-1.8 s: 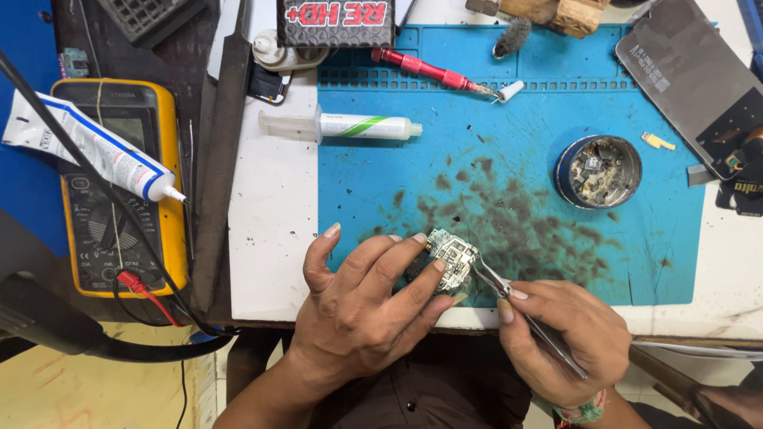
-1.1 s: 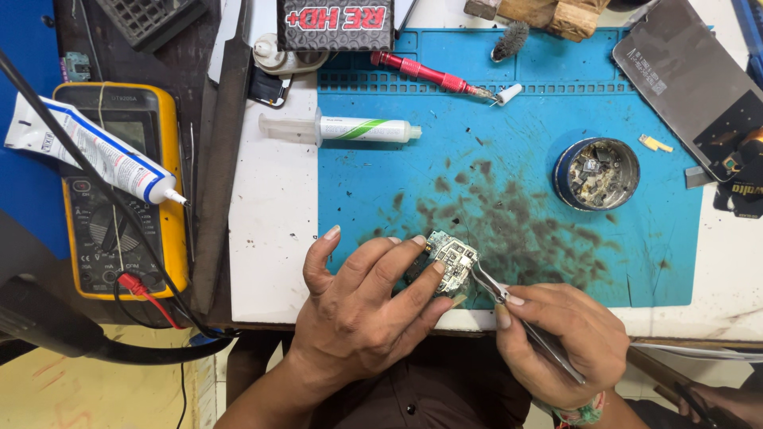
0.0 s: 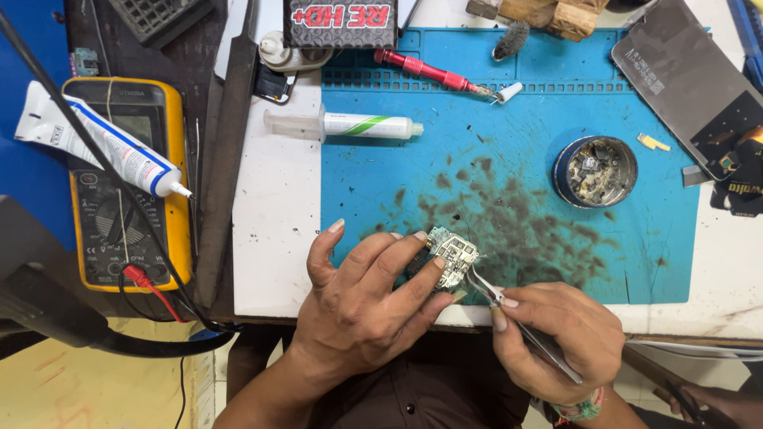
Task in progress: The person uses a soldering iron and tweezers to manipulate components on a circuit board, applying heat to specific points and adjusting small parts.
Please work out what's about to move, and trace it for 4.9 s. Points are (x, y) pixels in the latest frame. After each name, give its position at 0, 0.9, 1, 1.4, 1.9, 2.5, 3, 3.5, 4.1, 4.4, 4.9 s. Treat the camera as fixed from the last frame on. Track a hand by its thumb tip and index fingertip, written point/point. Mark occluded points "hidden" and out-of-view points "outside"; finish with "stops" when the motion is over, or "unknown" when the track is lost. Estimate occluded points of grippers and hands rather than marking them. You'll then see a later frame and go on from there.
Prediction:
small circuit board: (449, 257) (448, 257) (448, 257) (448, 258) (448, 258) (448, 256) (450, 259) (429, 253) (437, 267) (439, 262) (440, 256)
curved metal tweezers: (525, 327) (521, 328) (524, 321) (524, 319) (528, 313) (528, 312) (535, 311) (508, 356) (738, 192) (700, 163) (686, 166)
tiny metal shield piece: hidden hidden hidden hidden hidden hidden hidden (456, 338) (598, 168) (591, 156) (590, 151)
left hand: (449, 300)/(437, 262) (446, 301)/(438, 263) (447, 301)/(438, 263) (446, 300)/(438, 261) (447, 300)/(439, 261) (446, 297)/(439, 262) (444, 297)/(437, 262) (447, 343)/(438, 334) (449, 294)/(411, 235) (446, 287)/(414, 234) (446, 282)/(414, 231)
right hand: (501, 302)/(512, 295) (502, 301)/(511, 295) (503, 300)/(512, 293) (503, 294)/(514, 288) (509, 290)/(519, 283) (507, 290)/(519, 284) (511, 289)/(524, 282) (483, 349)/(493, 336) (712, 173)/(707, 172) (675, 152)/(680, 153) (653, 146)/(660, 147)

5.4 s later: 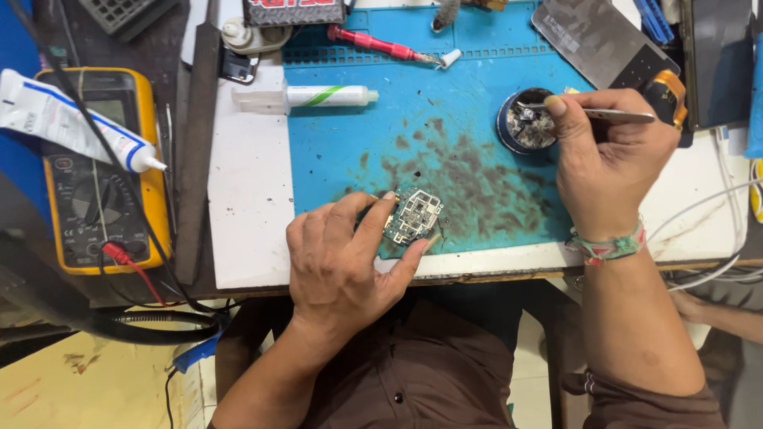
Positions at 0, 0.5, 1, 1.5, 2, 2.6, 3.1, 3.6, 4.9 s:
curved metal tweezers: (587, 112) (579, 112) (619, 156) (507, 235) (497, 240) stops
left hand: (421, 244)/(388, 198) (421, 244)/(389, 198) (420, 244)/(387, 200) (414, 254)/(391, 200) (413, 257)/(416, 230) stops
right hand: (555, 96)/(566, 101) (553, 90)/(563, 104) (576, 142)/(587, 147) (481, 228)/(489, 222) (471, 229)/(481, 226) stops

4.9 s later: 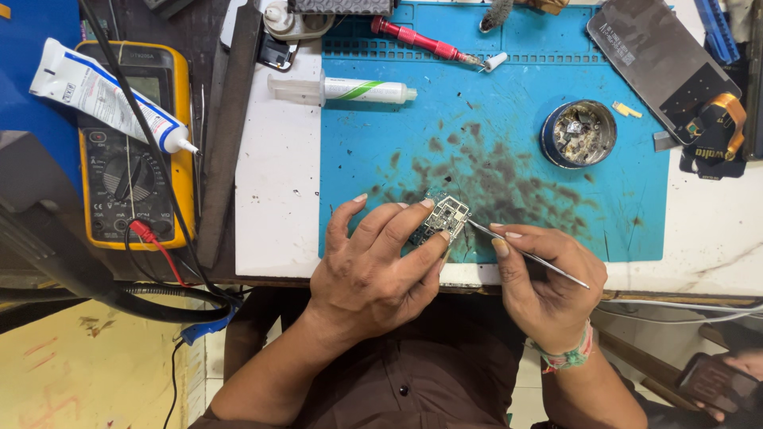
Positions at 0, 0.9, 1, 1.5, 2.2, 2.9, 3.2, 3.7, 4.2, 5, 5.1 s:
curved metal tweezers: (528, 254) (518, 268) (517, 268) (516, 272) (514, 270) (513, 268) (512, 271) (519, 267) (503, 263) (498, 260) (497, 260)
left hand: (438, 262)/(441, 237) (438, 259)/(444, 233) (438, 258)/(444, 232) (439, 261)/(445, 235) (439, 261)/(445, 236) (441, 261)/(445, 233) (440, 261)/(444, 233) (426, 269)/(448, 207) (450, 269)/(447, 229) stops
right hand: (500, 238)/(514, 238) (499, 252)/(509, 243) (497, 252)/(506, 244) (493, 254)/(502, 247) (491, 252)/(502, 246) (492, 252)/(500, 245) (491, 253)/(500, 245) (499, 248)/(512, 241) (486, 252)/(497, 245) (482, 251)/(491, 241) (482, 251)/(489, 241)

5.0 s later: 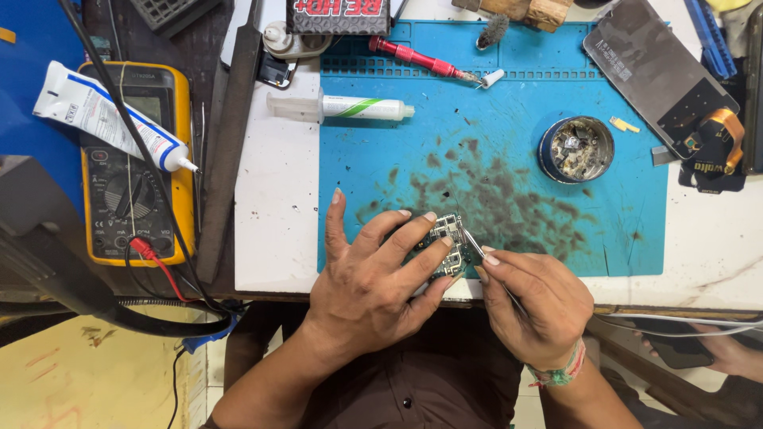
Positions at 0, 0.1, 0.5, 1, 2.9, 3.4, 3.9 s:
curved metal tweezers: (498, 273) (498, 272) (498, 273) (499, 271) (519, 153) stops
left hand: (451, 281)/(446, 244) (451, 280)/(446, 244) (451, 280)/(446, 243) (451, 280)/(446, 243) (443, 283)/(440, 242) (436, 288)/(431, 244) (442, 282)/(421, 229)
right hand: (483, 263)/(491, 255) (483, 263)/(490, 255) (483, 265)/(491, 255) (485, 265)/(493, 254) (647, 259)/(722, 194) unknown

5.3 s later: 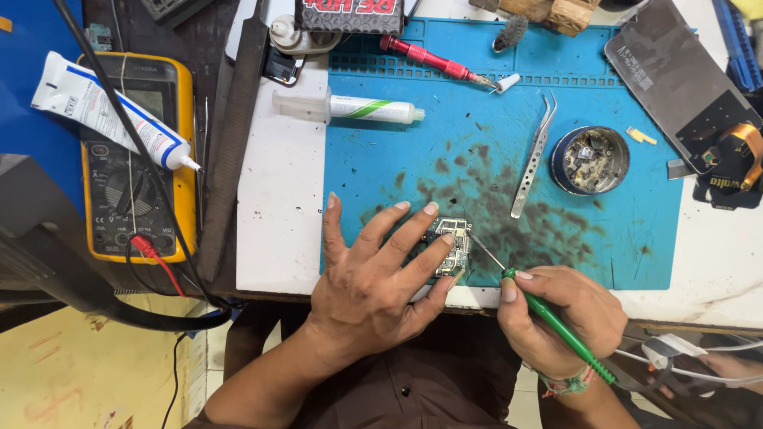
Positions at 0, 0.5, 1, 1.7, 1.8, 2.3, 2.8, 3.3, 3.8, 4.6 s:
green soldering iron: (544, 311) (542, 310) (539, 309) (546, 305) (550, 303) (656, 237) (641, 225) (640, 245) (546, 311) (537, 314)
left hand: (452, 283)/(448, 241) (452, 282)/(449, 242) (453, 281)/(449, 242) (447, 277)/(447, 237) (449, 277)/(449, 238) (438, 276)/(442, 233) (433, 276)/(442, 237) (434, 275)/(442, 242) (443, 278)/(442, 249) (445, 280)/(443, 255)
right hand: (509, 276)/(526, 274) (507, 275)/(525, 274) (506, 273)/(521, 273) (519, 274)/(531, 269) (522, 272)/(535, 267) (629, 209)/(635, 208) (609, 192)/(616, 189) (617, 212)/(626, 206) (522, 280)/(535, 276) (508, 276)/(524, 279)

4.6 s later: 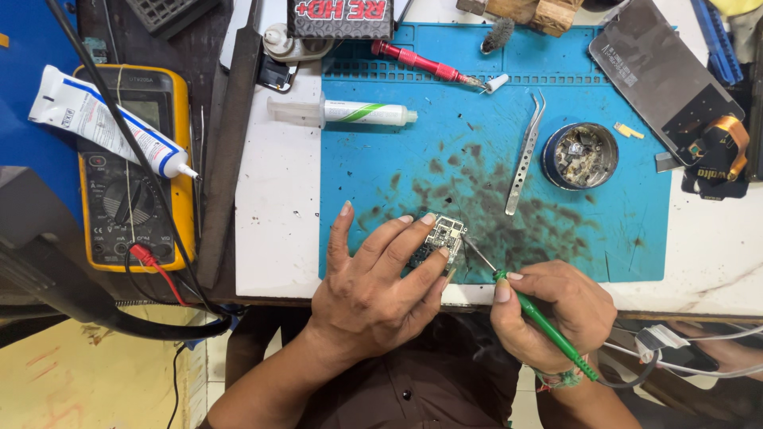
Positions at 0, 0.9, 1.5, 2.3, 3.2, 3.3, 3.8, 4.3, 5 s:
green soldering iron: (532, 311) (530, 311) (529, 310) (529, 310) (541, 294) (539, 297) (522, 319) stops
left hand: (441, 281)/(438, 256) (442, 281)/(438, 257) (441, 281)/(439, 257) (442, 282)/(439, 255) (442, 280)/(421, 234) (439, 278)/(421, 233) (434, 276)/(413, 225) (437, 268)/(423, 233) (438, 266)/(420, 241)
right hand: (502, 275)/(518, 278) (501, 276)/(518, 279) (501, 276)/(518, 278) (501, 276)/(517, 276) (518, 269)/(535, 261) (512, 276)/(532, 267) (498, 294)/(516, 293) (496, 289)/(513, 291) (494, 287)/(511, 291)

